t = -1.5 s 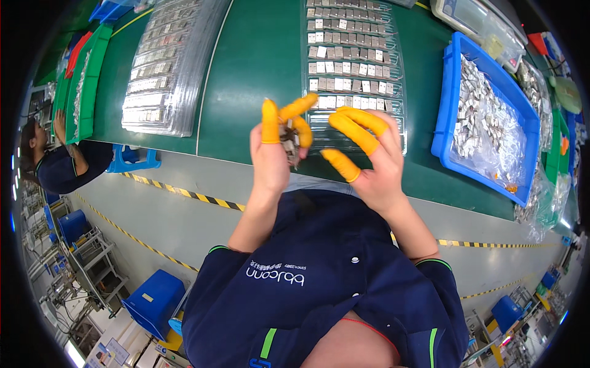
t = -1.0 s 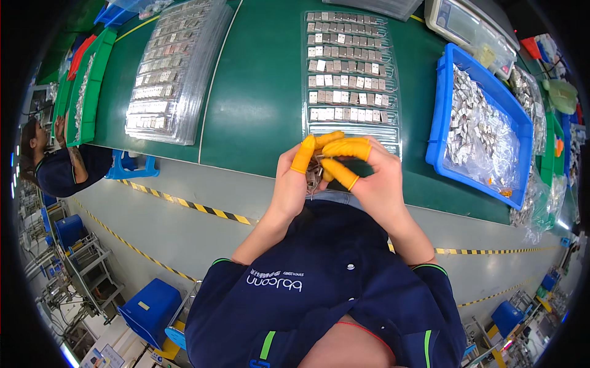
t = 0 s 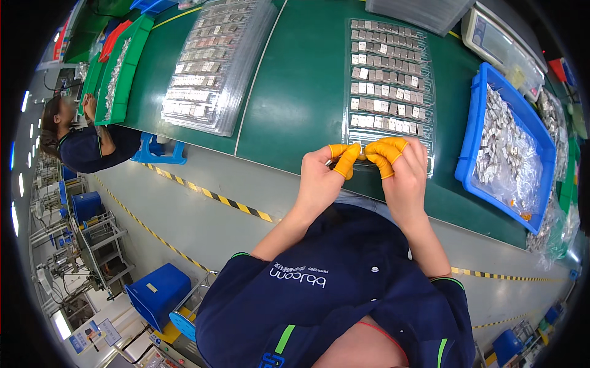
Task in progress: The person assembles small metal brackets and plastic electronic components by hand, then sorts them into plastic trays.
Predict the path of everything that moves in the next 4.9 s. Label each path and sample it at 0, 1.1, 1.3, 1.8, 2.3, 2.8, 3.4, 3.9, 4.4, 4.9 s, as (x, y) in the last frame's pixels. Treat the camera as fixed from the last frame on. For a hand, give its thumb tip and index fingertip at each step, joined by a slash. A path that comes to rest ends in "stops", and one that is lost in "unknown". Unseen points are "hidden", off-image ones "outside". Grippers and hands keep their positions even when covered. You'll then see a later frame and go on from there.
handful of small metal parts: (332, 165) (351, 186) (351, 186) (348, 184) (345, 182) (324, 168) (354, 184) (345, 178) (336, 172) (355, 182)
silver USB connector: hidden hidden (363, 161) (362, 150) (360, 147) (363, 139) stops
silver USB connector: hidden hidden hidden hidden hidden hidden hidden (368, 152) (371, 142) (371, 139)
left hand: (354, 148)/(357, 152) (354, 147)/(372, 177) (357, 150)/(370, 173) (361, 157)/(368, 163) (351, 149)/(364, 163) (314, 130)/(348, 140) (347, 145)/(364, 135) (362, 156)/(368, 162) (335, 138)/(350, 155) (351, 147)/(363, 135)
right hand: (379, 160)/(378, 148) (369, 172)/(368, 156) (378, 165)/(379, 154) (380, 158)/(384, 150) (377, 156)/(380, 144) (381, 158)/(384, 141) (372, 174)/(372, 162) (384, 170)/(385, 156) (392, 155)/(391, 144) (374, 182)/(369, 166)

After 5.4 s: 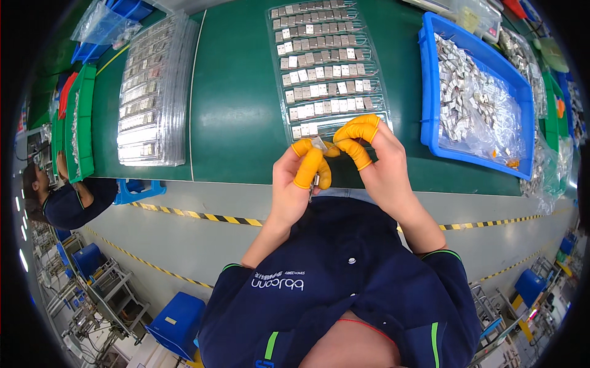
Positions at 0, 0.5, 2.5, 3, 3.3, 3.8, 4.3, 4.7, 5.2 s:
handful of small metal parts: (314, 184) hidden (309, 177) (317, 197) (312, 191) (304, 181) (297, 172) (308, 174) (320, 178)
silver USB connector: (319, 144) (321, 151) (323, 126) stops
silver USB connector: hidden hidden hidden (329, 148) (318, 143) (316, 143) (335, 128) stops
left hand: (315, 152)/(325, 144) (318, 158)/(327, 160) (281, 134)/(327, 138) (323, 150)/(334, 153) (317, 149)/(320, 146) (313, 147)/(316, 147) (279, 138)/(313, 142) (272, 139)/(321, 127) (300, 136)/(339, 136)
right hand: (346, 147)/(346, 135) (343, 160)/(341, 151) (330, 168)/(332, 154) (338, 162)/(342, 140) (338, 173)/(341, 153) (348, 154)/(350, 141) (354, 132)/(352, 121) (333, 166)/(334, 143) (332, 171)/(332, 155)

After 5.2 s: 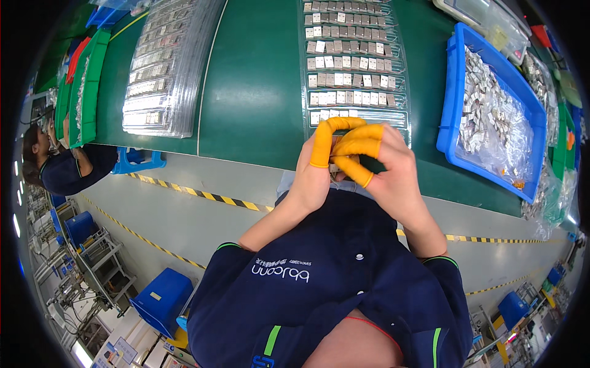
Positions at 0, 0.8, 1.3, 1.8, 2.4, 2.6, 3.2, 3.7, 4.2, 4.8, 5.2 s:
handful of small metal parts: (334, 168) (332, 180) hidden hidden (325, 162) (329, 160) (336, 169) hidden hidden (323, 160) (336, 163)
silver USB connector: hidden (356, 138) (349, 128) (348, 132) (360, 120) (364, 116) stops
silver USB connector: hidden hidden hidden hidden hidden hidden hidden (380, 169) (358, 146) (375, 118) (370, 117)
left hand: (320, 122)/(357, 129) (341, 129)/(362, 156) (347, 139)/(351, 135) (343, 137)/(351, 138) (298, 118)/(350, 121) (304, 118)/(350, 116) (319, 131)/(353, 129) (375, 181)/(375, 175) (357, 154)/(356, 151) (305, 118)/(337, 107) (308, 120)/(339, 101)
right hand: (347, 163)/(349, 147) (367, 145)/(385, 106) (375, 133)/(395, 102) (365, 141)/(369, 128) (361, 149)/(365, 129) (343, 171)/(344, 152) (351, 176)/(355, 159) (382, 169)/(384, 149) (383, 155)/(389, 143) (384, 131)/(390, 120) (352, 171)/(357, 145)

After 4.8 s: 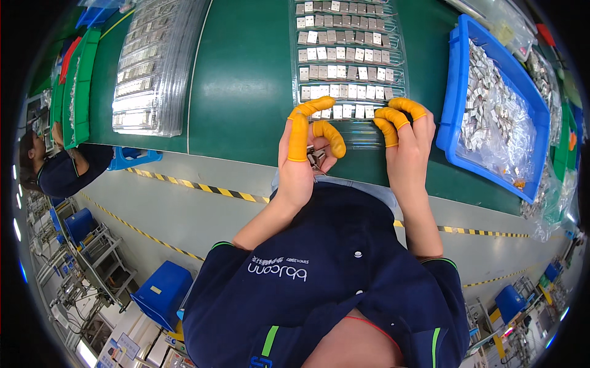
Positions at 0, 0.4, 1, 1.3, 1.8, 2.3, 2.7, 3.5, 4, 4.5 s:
handful of small metal parts: (315, 157) (328, 162) hidden hidden hidden hidden hidden hidden (337, 163) hidden
silver USB connector: hidden hidden (366, 150) (355, 141) (341, 133) (363, 139) (364, 133) (377, 112) (372, 112) (372, 112)
left hand: (295, 114)/(330, 101) (298, 117)/(332, 94) (364, 163)/(365, 159) (355, 155)/(356, 156) (342, 142)/(347, 146) (355, 144)/(363, 148) (360, 143)/(365, 147) (344, 120)/(368, 135) (310, 107)/(358, 102) (353, 135)/(372, 143)
right hand: (380, 125)/(386, 114) (345, 169)/(351, 142) (371, 155)/(372, 137) (371, 160)/(374, 141) (391, 143)/(399, 131) (373, 155)/(380, 141) (382, 147)/(391, 132) (392, 120)/(397, 111) (351, 181)/(359, 153) (384, 157)/(388, 144)

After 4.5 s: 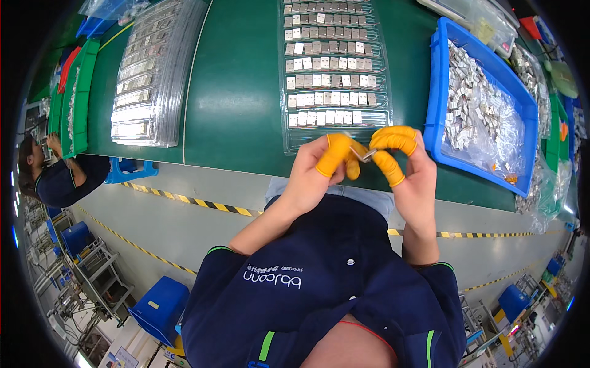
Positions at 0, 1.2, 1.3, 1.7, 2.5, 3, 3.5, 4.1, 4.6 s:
silver USB connector: (367, 155) (349, 141) (344, 137) (370, 118) (363, 118) stops
silver USB connector: hidden hidden hidden hidden hidden hidden (366, 162) (362, 157) (349, 125)
left hand: (340, 141)/(359, 148) (347, 152)/(350, 150) (344, 150)/(347, 147) (318, 130)/(346, 138) (324, 128)/(350, 115) (317, 135)/(343, 112) (355, 165)/(363, 164) (352, 166)/(351, 154) (351, 138)/(345, 130)
right hand: (371, 160)/(375, 147) (371, 154)/(376, 138) (365, 155)/(373, 136) (380, 130)/(386, 120) (356, 163)/(360, 150) (351, 173)/(355, 157) (366, 177)/(378, 158) (368, 170)/(367, 158) (376, 152)/(384, 135)

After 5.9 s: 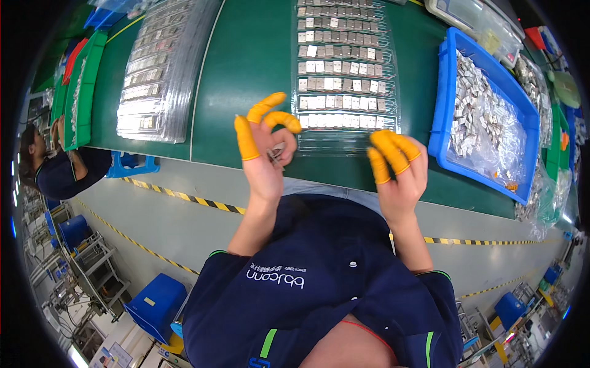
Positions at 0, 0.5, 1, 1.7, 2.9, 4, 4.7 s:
handful of small metal parts: (276, 155) hidden hidden hidden hidden (403, 144) hidden
left hand: (239, 115)/(282, 97) (290, 134)/(323, 123) (307, 126)/(330, 136) (297, 136)/(316, 136) (272, 142)/(289, 135) (409, 89)/(437, 110) (486, 94)/(480, 87)
right hand: (369, 153)/(379, 135) (319, 185)/(316, 166) (324, 156)/(325, 146) (342, 150)/(345, 142) (326, 149)/(326, 137) (396, 163)/(427, 135) (473, 131)/(481, 122)

